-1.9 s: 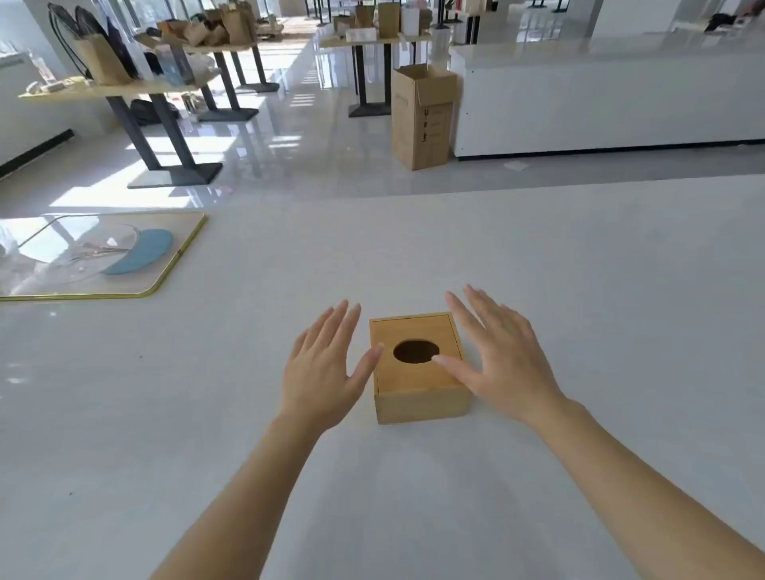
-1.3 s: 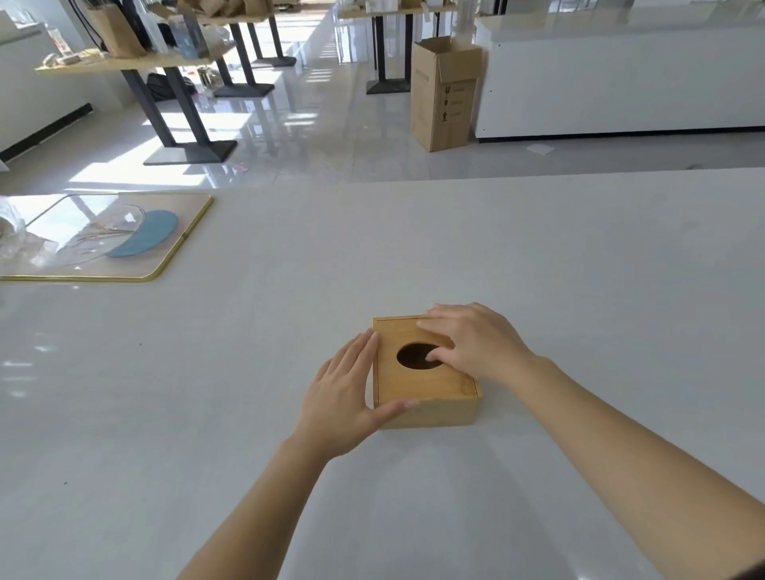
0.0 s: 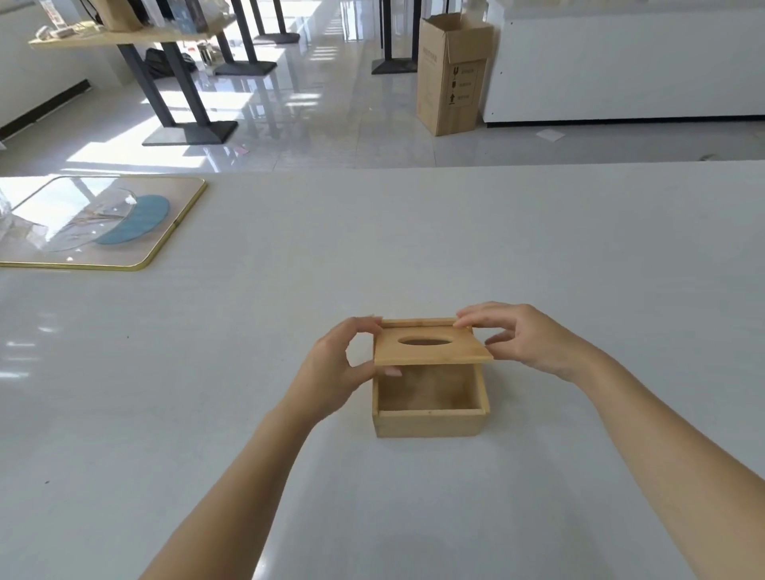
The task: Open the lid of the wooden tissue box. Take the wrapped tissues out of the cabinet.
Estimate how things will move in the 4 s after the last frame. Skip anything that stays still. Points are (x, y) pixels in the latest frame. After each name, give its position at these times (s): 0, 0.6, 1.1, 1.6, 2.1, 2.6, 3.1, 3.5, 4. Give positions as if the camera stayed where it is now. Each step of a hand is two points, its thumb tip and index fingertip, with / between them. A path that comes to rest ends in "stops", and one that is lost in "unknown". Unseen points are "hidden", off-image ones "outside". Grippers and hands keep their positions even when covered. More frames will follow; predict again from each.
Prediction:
wooden tissue box with hinged lid: (429, 378) (421, 377) (427, 366) (424, 365) (416, 358) stops
left hand: (393, 363)/(386, 332) (378, 333)/(383, 332) (387, 326)/(372, 323) (386, 325)/(365, 308) (415, 373)/(371, 311) (457, 541)/(396, 440) outside outside outside
right hand: (483, 352)/(452, 331) (458, 339)/(464, 339) (452, 315)/(465, 314) (465, 314)/(483, 293) (482, 360)/(521, 284) (556, 534)/(626, 438) outside outside outside

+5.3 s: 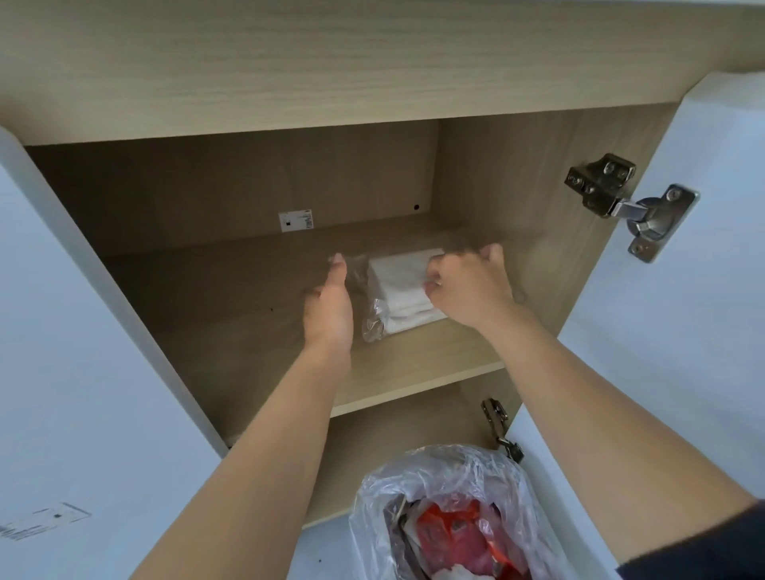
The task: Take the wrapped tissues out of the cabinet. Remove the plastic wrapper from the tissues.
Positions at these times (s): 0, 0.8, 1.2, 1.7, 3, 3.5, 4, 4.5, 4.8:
thick stack of white tissues: (406, 289) (417, 288) (417, 284) (423, 293) hidden hidden outside outside outside
clear plastic wrapper: (400, 293) (431, 289) (426, 293) (420, 315) hidden hidden outside outside outside
left hand: (339, 254)/(338, 283) (418, 294)/(404, 301) (417, 291)/(404, 289) (396, 326)/(404, 319) unknown
right hand: (428, 271)/(430, 277) (423, 299)/(425, 299) (443, 280)/(453, 265) (469, 283)/(454, 290) unknown

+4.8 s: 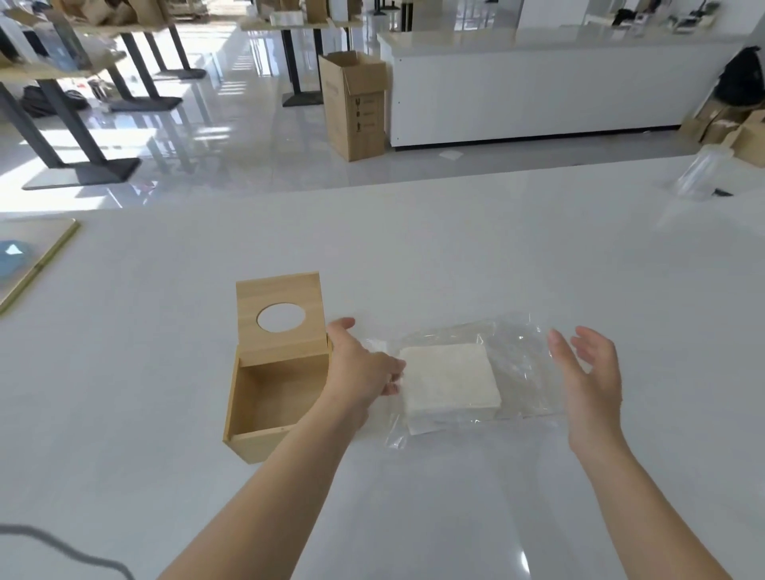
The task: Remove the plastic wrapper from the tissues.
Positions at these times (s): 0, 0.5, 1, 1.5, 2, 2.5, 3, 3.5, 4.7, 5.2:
thick stack of white tissues: (448, 384) (448, 384) (450, 374) (413, 346) (404, 307) (435, 291) (440, 296) stops
clear plastic wrapper: (469, 378) (448, 347) (450, 324) (485, 340) (472, 354) (456, 366) (460, 363) (456, 342) (467, 359) (472, 347)
left hand: (398, 367)/(358, 321) (371, 272)/(364, 270) (498, 403)/(454, 363) (445, 358)/(401, 341) (414, 338)/(421, 311) (436, 320)/(446, 293) (552, 381)/(521, 368) (476, 384)/(482, 388) (473, 388)/(476, 389) (490, 381)/(490, 389)
right hand: (551, 332)/(568, 324) (472, 318)/(468, 307) (474, 267)/(473, 273) (524, 300)/(527, 305) (522, 372)/(530, 390) (473, 418)/(468, 434) (539, 426)/(516, 445) (540, 416)/(536, 424) (528, 496)/(486, 475) (469, 358)/(453, 351)

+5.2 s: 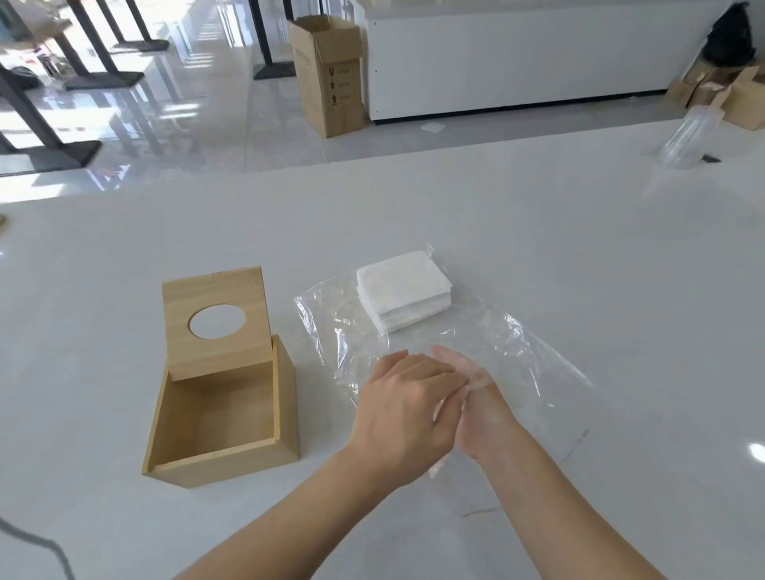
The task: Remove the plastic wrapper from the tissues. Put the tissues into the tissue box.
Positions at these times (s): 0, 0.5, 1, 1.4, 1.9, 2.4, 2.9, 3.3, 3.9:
thick stack of white tissues: (404, 289) (404, 289) (406, 291) (406, 295) (411, 303) (443, 323) (529, 328) (560, 303) (578, 233)
clear plastic wrapper: (436, 347) (434, 340) (446, 350) (433, 352) (435, 353) (418, 322) (414, 328) (420, 345) (450, 371)
left hand: (453, 387)/(455, 395) (395, 240)/(394, 237) (392, 270)/(373, 280) (394, 275)/(379, 291) (379, 270)/(380, 286) (352, 261)/(360, 274) (333, 287)/(350, 282) (330, 301)/(346, 299) (381, 328)/(374, 279)
right hand: (436, 356)/(419, 348) (419, 304)/(414, 325) (412, 287)/(405, 295) (406, 289)/(395, 295) (420, 306)/(407, 308) (451, 324)/(442, 325) (551, 329)/(535, 318) (581, 306)/(562, 294) (611, 233)/(588, 215)

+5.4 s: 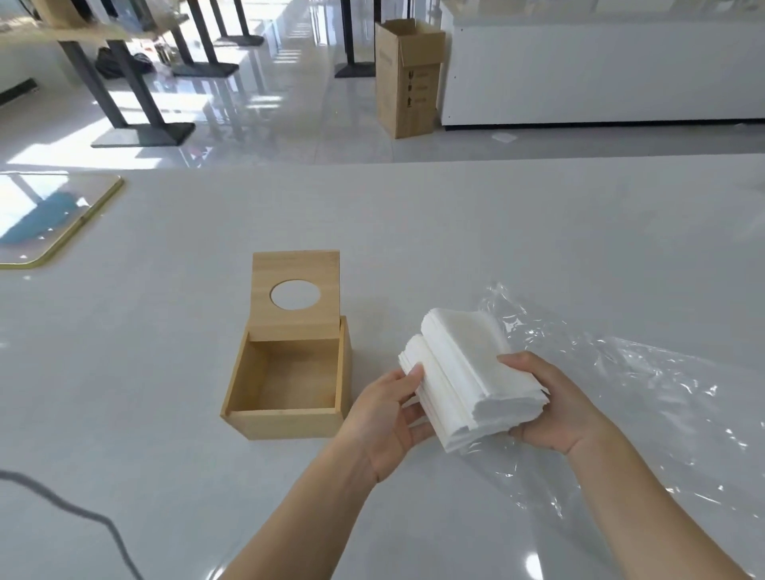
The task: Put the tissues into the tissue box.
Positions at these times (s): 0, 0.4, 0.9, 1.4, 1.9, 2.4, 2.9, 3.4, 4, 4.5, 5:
thick stack of white tissues: (472, 375) (470, 388) (472, 384) (468, 389) (447, 400) (441, 392) (450, 400) (453, 402) (495, 358) (472, 373) (361, 333)
thin stack of white tissues: hidden hidden hidden hidden hidden (494, 421) (455, 409) stops
left hand: (426, 369)/(439, 371) (437, 360)/(443, 368) (432, 372)/(411, 368) (423, 365)/(436, 382) (444, 377)/(437, 380) (435, 376)/(437, 383) (444, 387)/(438, 387) (452, 388)/(446, 385) (392, 344)/(411, 372) (437, 322)/(463, 349) (365, 330)/(357, 316)
right hand: (498, 371)/(476, 369) (495, 383)/(467, 384) (500, 382)/(473, 383) (485, 391)/(460, 387) (487, 358)/(447, 382) (494, 367)/(478, 388) (482, 365)/(469, 367) (460, 401)/(467, 373) (515, 362)/(513, 355) (482, 371)/(462, 362) (408, 346)/(407, 344)

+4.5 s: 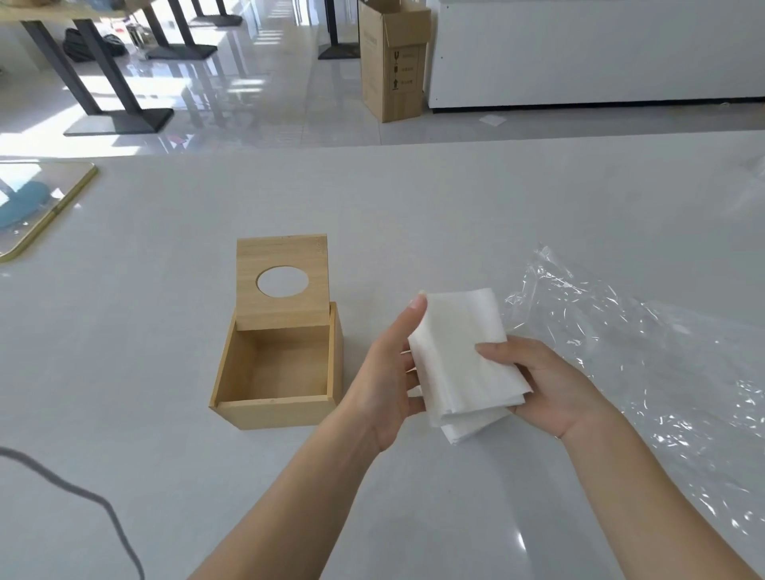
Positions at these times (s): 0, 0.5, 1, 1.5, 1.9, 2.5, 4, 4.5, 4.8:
wooden tissue box with hinged lid: (280, 335) (280, 335) (280, 335) (280, 335) (292, 336) (285, 335) (248, 314) stops
thick stack of white tissues: (466, 355) (352, 318) (275, 340) (272, 339) (289, 338) (306, 324) (290, 351) (303, 343) (303, 342)
left hand: (429, 305)/(456, 332) (355, 315)/(347, 301) (237, 329)/(244, 336) (230, 322)/(232, 340) (258, 320)/(260, 293) (258, 325)/(254, 304) (280, 349)/(243, 285) (275, 356)/(275, 340) (248, 361)/(272, 381)
right hand: (476, 353)/(455, 345) (401, 330)/(399, 328) (317, 325)/(328, 302) (311, 319)/(308, 311) (322, 319)/(318, 313) (341, 314)/(330, 311) (324, 312)/(326, 296) (334, 315)/(343, 285) (346, 314)/(351, 295)

